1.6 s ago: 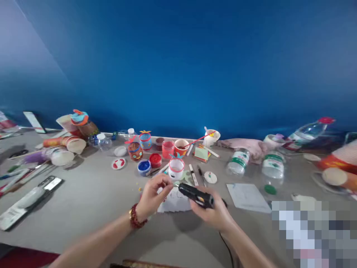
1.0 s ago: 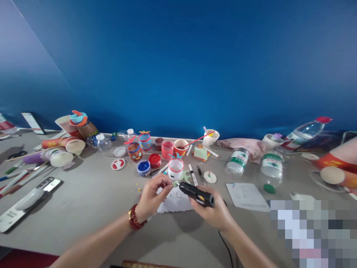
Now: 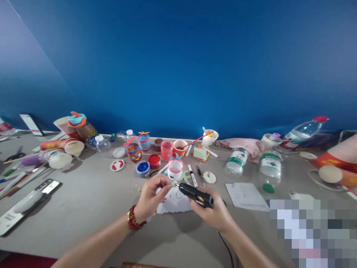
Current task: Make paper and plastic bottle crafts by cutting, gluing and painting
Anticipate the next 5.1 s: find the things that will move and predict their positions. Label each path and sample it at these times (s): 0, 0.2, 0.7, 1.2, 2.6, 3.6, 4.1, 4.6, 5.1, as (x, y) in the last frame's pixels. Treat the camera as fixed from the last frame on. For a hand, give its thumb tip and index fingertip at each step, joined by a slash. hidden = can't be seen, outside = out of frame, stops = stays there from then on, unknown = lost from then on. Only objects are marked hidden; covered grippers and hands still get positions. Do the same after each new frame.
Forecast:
black hot glue gun: (198, 196) (198, 196) (197, 197) (208, 190) (241, 210) stops
small paper eye cutout: (174, 184) (174, 184) (174, 183) (175, 184) hidden (179, 188) (187, 184) stops
left hand: (171, 184)/(170, 189) (171, 184)/(169, 189) (170, 184)/(169, 189) (173, 185)/(170, 190) (175, 190)/(172, 193) (176, 189)/(173, 194) (171, 178)/(165, 161) (177, 177)/(172, 158) (183, 181)/(182, 164)
right hand: (192, 200)/(193, 203) (192, 200)/(192, 203) (191, 202)/(191, 203) (201, 193)/(201, 187) (184, 197)/(180, 199) (186, 188)/(184, 191) (190, 181)/(191, 182) (192, 181)/(193, 182) (194, 181)/(193, 182)

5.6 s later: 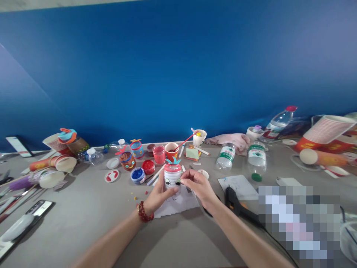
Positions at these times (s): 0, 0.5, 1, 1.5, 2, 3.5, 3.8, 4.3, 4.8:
left hand: (177, 188)/(173, 166) (177, 184)/(173, 168) (176, 182)/(171, 168) (175, 181)/(172, 168) (175, 182)/(172, 168) (173, 181)/(171, 167) (176, 184)/(172, 168) (178, 187)/(173, 169) (179, 189)/(174, 169)

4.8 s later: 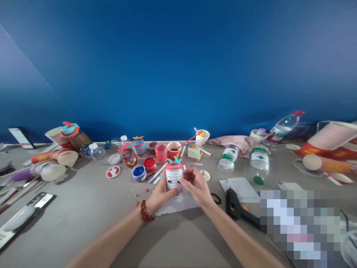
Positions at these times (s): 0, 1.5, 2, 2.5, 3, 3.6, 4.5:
left hand: (182, 188)/(176, 168) (173, 181)/(172, 165) (174, 183)/(174, 166) (176, 186)/(174, 165) (175, 183)/(174, 165) (173, 184)/(172, 164) (168, 184)/(166, 166)
right hand: (180, 178)/(185, 174) (179, 182)/(183, 174) (181, 181)/(183, 173) (183, 180)/(183, 173) (182, 180)/(183, 173) (181, 179)/(181, 173) (192, 173)/(191, 168)

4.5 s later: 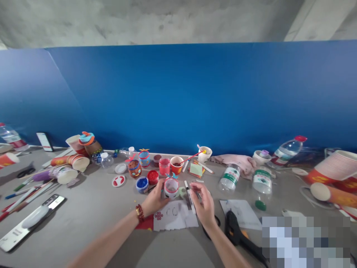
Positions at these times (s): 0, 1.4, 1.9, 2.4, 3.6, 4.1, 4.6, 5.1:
red paper piece: (146, 223) (146, 223) (146, 223) (146, 223) (153, 222) (173, 224) (173, 219) (173, 217)
left hand: (168, 199)/(168, 180) (159, 214)/(161, 220) (157, 217)/(163, 217) (151, 198)/(154, 199) (143, 226)/(149, 223) (167, 223)/(170, 213) (166, 214)/(168, 212) (165, 213)/(169, 213)
right hand: (192, 190)/(192, 186) (191, 198)/(191, 201) (203, 178)/(202, 181) (198, 181)/(197, 178) (175, 232)/(174, 223) (183, 226)/(182, 216) (186, 223)/(183, 214) (198, 214)/(197, 214)

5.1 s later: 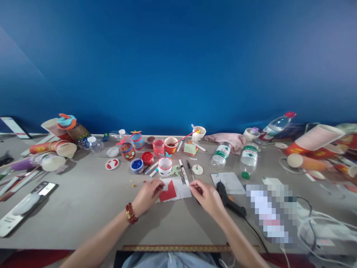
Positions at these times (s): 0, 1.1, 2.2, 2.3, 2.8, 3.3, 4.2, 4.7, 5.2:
black pen: (190, 168) (187, 168) (189, 198) (188, 198) (187, 202) (185, 201) (175, 195) (172, 194) (172, 193)
left hand: (161, 189)/(164, 189) (162, 189)/(166, 189) (161, 202)/(163, 200) (161, 199)/(163, 201) (158, 189)/(162, 192) (161, 188)/(165, 190) (155, 200)/(163, 199) stops
right hand: (192, 188)/(191, 187) (192, 176)/(188, 168) (189, 190)/(182, 194) (185, 192)/(178, 193) (183, 201)/(176, 193) (178, 194)/(173, 196) (169, 195)/(167, 197) stops

